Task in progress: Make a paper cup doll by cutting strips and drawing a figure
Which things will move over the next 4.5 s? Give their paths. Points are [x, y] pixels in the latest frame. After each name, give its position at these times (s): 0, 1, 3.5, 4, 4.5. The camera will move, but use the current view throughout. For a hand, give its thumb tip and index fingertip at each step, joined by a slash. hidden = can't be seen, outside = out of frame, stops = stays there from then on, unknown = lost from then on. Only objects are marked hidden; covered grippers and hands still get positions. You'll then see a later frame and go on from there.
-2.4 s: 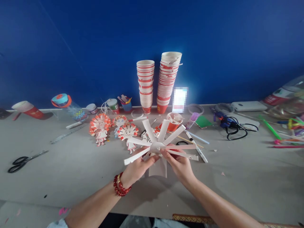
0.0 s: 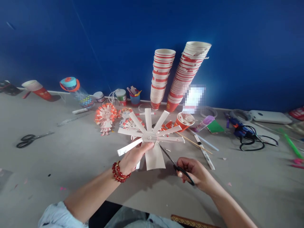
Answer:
black-handled scissors: [176, 167] [175, 166] [155, 172] [155, 173] [154, 175]
right hand: [175, 173]/[183, 174] [172, 172]/[184, 173] [153, 174]/[160, 185] [152, 175]/[157, 186] [149, 178]/[160, 188]

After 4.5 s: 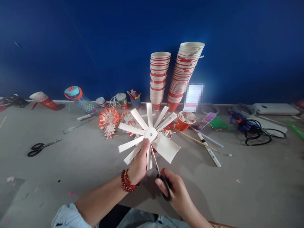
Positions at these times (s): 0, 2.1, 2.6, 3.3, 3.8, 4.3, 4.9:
black-handled scissors: [160, 175] hidden hidden [196, 165] stops
right hand: [154, 179]/[166, 188] [169, 149]/[168, 148] [169, 149]/[169, 149] [168, 152]/[165, 154] [168, 153]/[164, 153] [166, 153]/[162, 155] [164, 155]/[164, 159]

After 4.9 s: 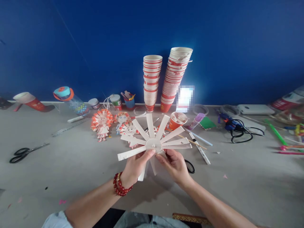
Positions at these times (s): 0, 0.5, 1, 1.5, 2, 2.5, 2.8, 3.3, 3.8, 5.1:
right hand: [157, 155]/[157, 159] [158, 155]/[156, 157] [156, 156]/[154, 155] [155, 155]/[156, 158] [156, 156]/[153, 153] [156, 156]/[153, 151] [157, 158]/[153, 150] [158, 159]/[155, 153] stops

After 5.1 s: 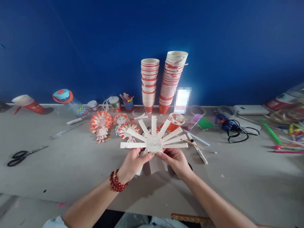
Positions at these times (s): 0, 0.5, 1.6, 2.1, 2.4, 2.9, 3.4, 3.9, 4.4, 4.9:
left hand: [157, 153]/[158, 143] [156, 152]/[157, 142] [152, 152]/[153, 148] [151, 151]/[153, 147] unknown
right hand: [158, 153]/[155, 155] [157, 154]/[155, 157] [159, 152]/[155, 152] [159, 151]/[157, 151] [159, 151]/[157, 150] [160, 151]/[158, 150] [160, 151]/[158, 148] [163, 147]/[164, 149] [164, 148]/[159, 143] [164, 147]/[161, 146]

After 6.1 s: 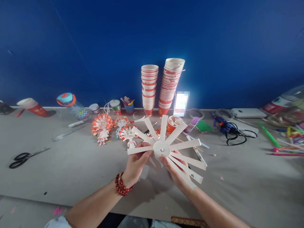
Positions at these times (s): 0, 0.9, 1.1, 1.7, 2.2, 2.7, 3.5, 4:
paper cup cut into radial strips: [162, 149] [160, 150] [161, 149] [157, 147] [152, 142] [156, 146] stops
left hand: [151, 150]/[150, 149] [151, 153]/[151, 152] [152, 155]/[152, 152] [153, 153]/[155, 149] [149, 148]/[150, 144] [157, 154]/[159, 149] [156, 153]/[158, 147] [154, 152]/[157, 146]

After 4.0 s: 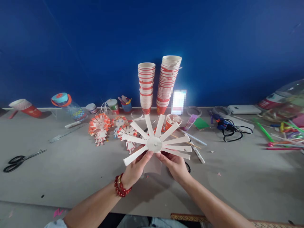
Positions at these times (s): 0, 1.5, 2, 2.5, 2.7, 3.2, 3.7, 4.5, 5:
paper cup cut into radial strips: [154, 144] [152, 144] [146, 142] [147, 143] [148, 144] [150, 143] [148, 142] [138, 135] [139, 135]
left hand: [152, 151]/[155, 145] [152, 150]/[154, 144] [150, 148]/[150, 146] [152, 149]/[154, 147] [153, 150]/[156, 150] [152, 149]/[155, 147] [150, 148]/[153, 144] [141, 142]/[143, 142] [142, 142]/[145, 142]
right hand: [157, 153]/[154, 149] [157, 152]/[154, 149] [152, 158]/[157, 161] [155, 153]/[158, 160] [156, 154]/[154, 154] [158, 154]/[158, 158] [155, 154]/[159, 160] [150, 158]/[156, 170] [148, 161]/[150, 163]

